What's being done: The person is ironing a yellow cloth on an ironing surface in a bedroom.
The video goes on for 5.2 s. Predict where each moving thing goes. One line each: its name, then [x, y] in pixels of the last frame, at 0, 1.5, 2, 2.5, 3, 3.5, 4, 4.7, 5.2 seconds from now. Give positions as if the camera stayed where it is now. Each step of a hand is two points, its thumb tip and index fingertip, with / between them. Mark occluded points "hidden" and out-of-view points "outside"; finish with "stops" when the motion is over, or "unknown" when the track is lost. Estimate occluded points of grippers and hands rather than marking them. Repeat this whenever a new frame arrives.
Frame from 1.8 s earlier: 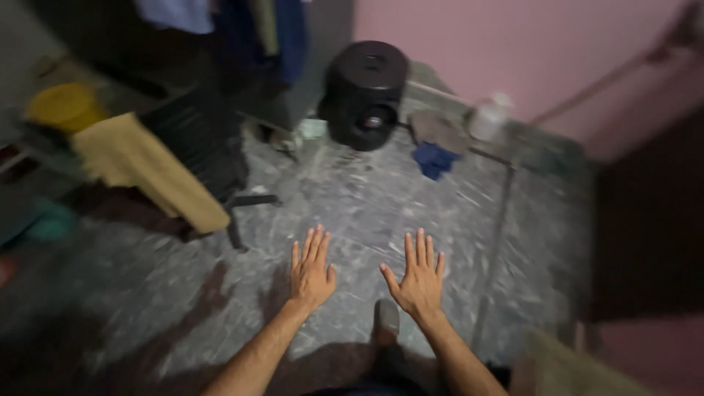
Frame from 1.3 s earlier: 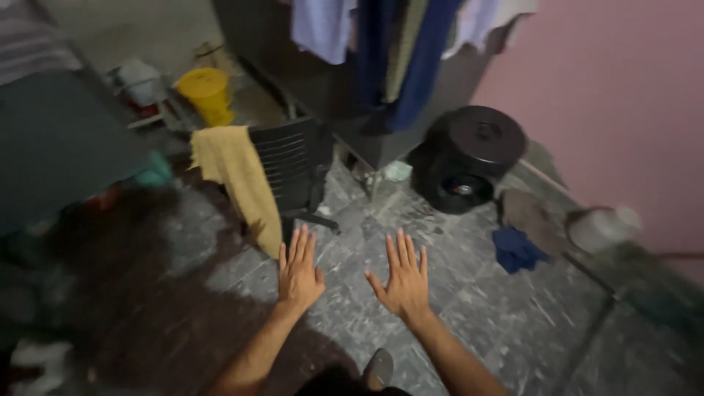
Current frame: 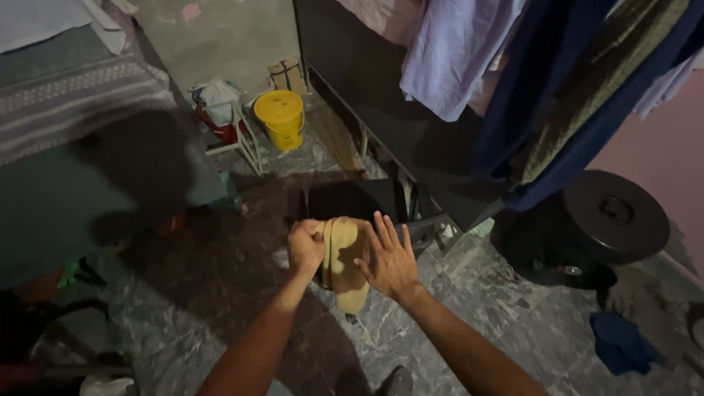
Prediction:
yellow cloth: [345, 259] [605, 337] outside hidden hidden hidden hidden hidden hidden
left hand: [318, 232]/[318, 226] [586, 366]/[588, 356] outside unknown
right hand: [356, 260]/[370, 220] [592, 390]/[603, 365] outside outside unknown

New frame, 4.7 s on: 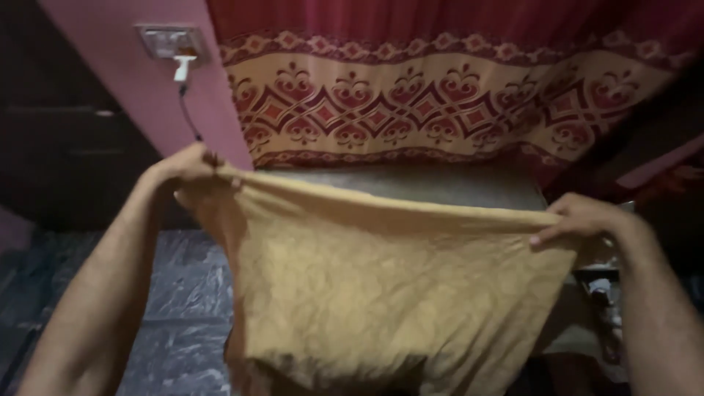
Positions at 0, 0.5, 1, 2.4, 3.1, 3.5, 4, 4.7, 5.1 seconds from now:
yellow cloth: [380, 286] [378, 253] [374, 245] [393, 167] [383, 194] [385, 204] [384, 200] [385, 210] [386, 217]
left hand: [231, 186]/[222, 182] [265, 176]/[268, 181] [258, 181]/[249, 180] [274, 59]/[268, 47] [286, 116]/[285, 114] [317, 172]/[310, 149] [325, 166]/[325, 159] [323, 197]/[316, 182] [311, 214]/[307, 209]
right hand: [533, 245]/[543, 236] [493, 189]/[487, 189] [457, 178]/[462, 179] [518, 78]/[524, 72] [468, 103]/[468, 97] [429, 165]/[444, 139] [419, 183]/[417, 166] [434, 197]/[440, 180] [452, 218]/[453, 199]

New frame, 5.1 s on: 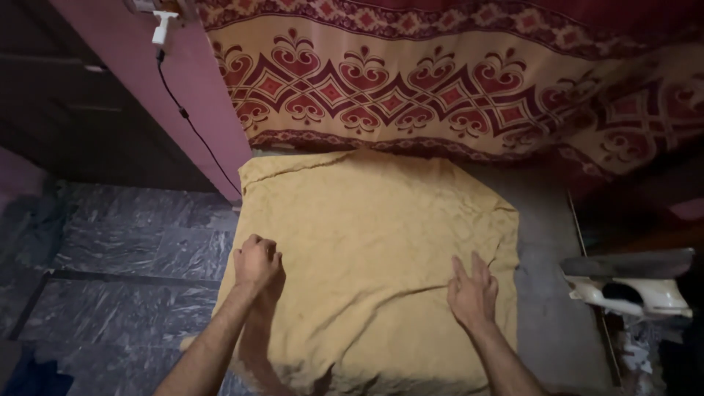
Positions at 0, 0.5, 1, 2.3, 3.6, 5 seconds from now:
yellow cloth: [368, 270] [371, 275] [370, 280] [366, 288] [373, 270] [367, 252]
left hand: [278, 255]/[275, 247] [272, 253]/[273, 252] [268, 261]/[264, 259] [262, 256]/[253, 249] [343, 343]/[346, 316] [225, 340]/[228, 321]
right hand: [451, 281]/[455, 257] [459, 275]/[459, 270] [464, 278]/[462, 274] [456, 276]/[478, 248] [428, 306]/[430, 270] [439, 323]/[430, 295]

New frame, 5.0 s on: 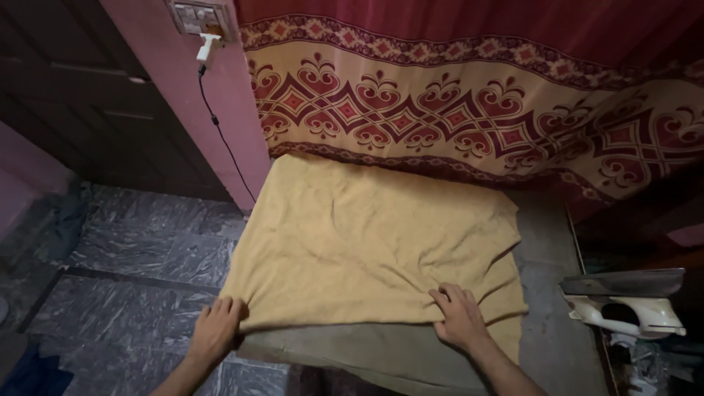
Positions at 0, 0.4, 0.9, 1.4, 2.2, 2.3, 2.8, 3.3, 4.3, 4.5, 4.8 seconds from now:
yellow cloth: [374, 247] [372, 242] [370, 195] [378, 232] [378, 240] [379, 241] [369, 221] [380, 212] [380, 171] [397, 131] [389, 170]
left hand: [234, 323]/[238, 306] [235, 290]/[236, 283] [219, 180]/[209, 150] [236, 262]/[236, 246] [265, 361]/[269, 354] [282, 350]/[278, 348] [399, 289]/[395, 254] [351, 254]/[347, 236] [316, 164]/[306, 149] [334, 145]/[322, 96] [291, 166]/[287, 150]
right hand: [441, 320]/[433, 291] [465, 301]/[451, 278] [530, 209]/[533, 187] [501, 299]/[489, 278] [485, 294]/[479, 283] [484, 293]/[478, 282] [456, 246]/[448, 228] [438, 253]/[428, 238] [464, 177]/[462, 162] [486, 157]/[487, 121] [496, 198]/[488, 181]

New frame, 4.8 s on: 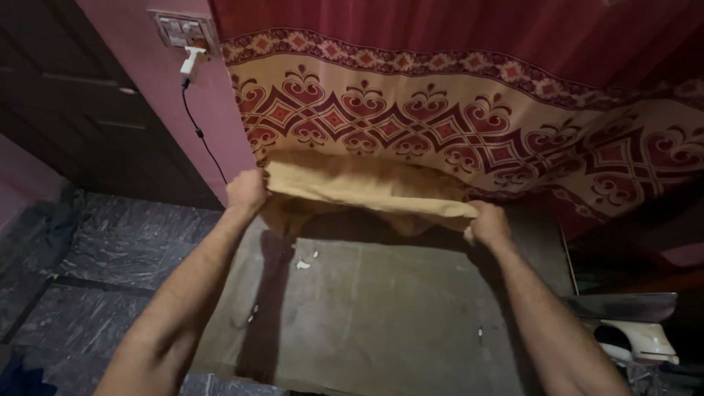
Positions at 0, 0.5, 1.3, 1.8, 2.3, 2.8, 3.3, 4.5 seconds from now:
yellow cloth: [368, 192] [364, 199] [356, 277] [365, 297] [359, 297] [349, 297] [363, 284] [363, 284]
white clothes iron: [625, 327] [625, 327] [625, 327] [625, 327] [625, 327] [625, 327] [625, 327] [592, 340]
left hand: [269, 189]/[266, 174] [244, 199]/[234, 178] [235, 349]/[243, 324] [241, 379]/[242, 357] [244, 370]/[246, 352] [228, 371]/[224, 363] [281, 332]/[272, 303] [379, 330]/[369, 304]
right hand: [474, 219]/[466, 202] [491, 234]/[485, 211] [505, 350]/[484, 326] [525, 367]/[512, 348] [525, 350]/[517, 331] [509, 363]/[520, 352] [388, 336]/[396, 305] [576, 346]/[612, 344]

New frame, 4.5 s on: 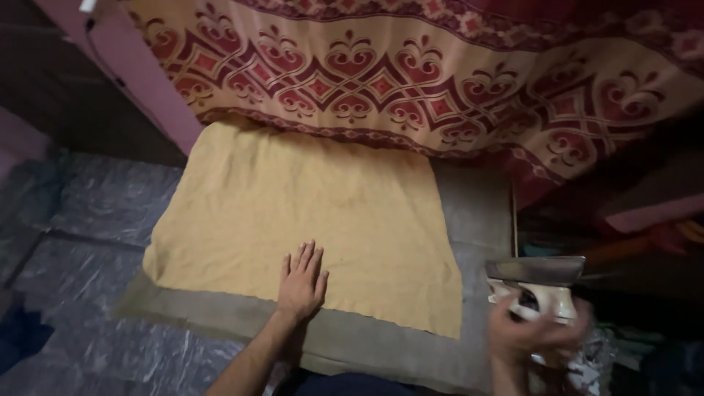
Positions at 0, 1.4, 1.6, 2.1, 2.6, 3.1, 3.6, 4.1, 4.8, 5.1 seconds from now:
white clothes iron: [536, 288] [429, 298] [430, 297] [424, 300] [409, 270] [392, 277] [345, 293] [323, 233] [278, 259] [271, 280]
left hand: [325, 273]/[318, 247] [326, 276]/[320, 251] [327, 276]/[319, 251] [326, 274]/[320, 249] [322, 277]/[316, 252] [301, 273]/[288, 247] [263, 271]/[249, 245] [237, 269]/[220, 243] [205, 271]/[184, 246] [199, 273]/[178, 248]
right hand: [516, 292]/[548, 290] [386, 283]/[401, 279] [390, 276]/[399, 273] [386, 294]/[400, 279] [375, 252]/[396, 245] [355, 263]/[373, 256] [301, 283]/[321, 276] [278, 220]/[298, 210] [225, 253]/[245, 242] [218, 273]/[238, 263]

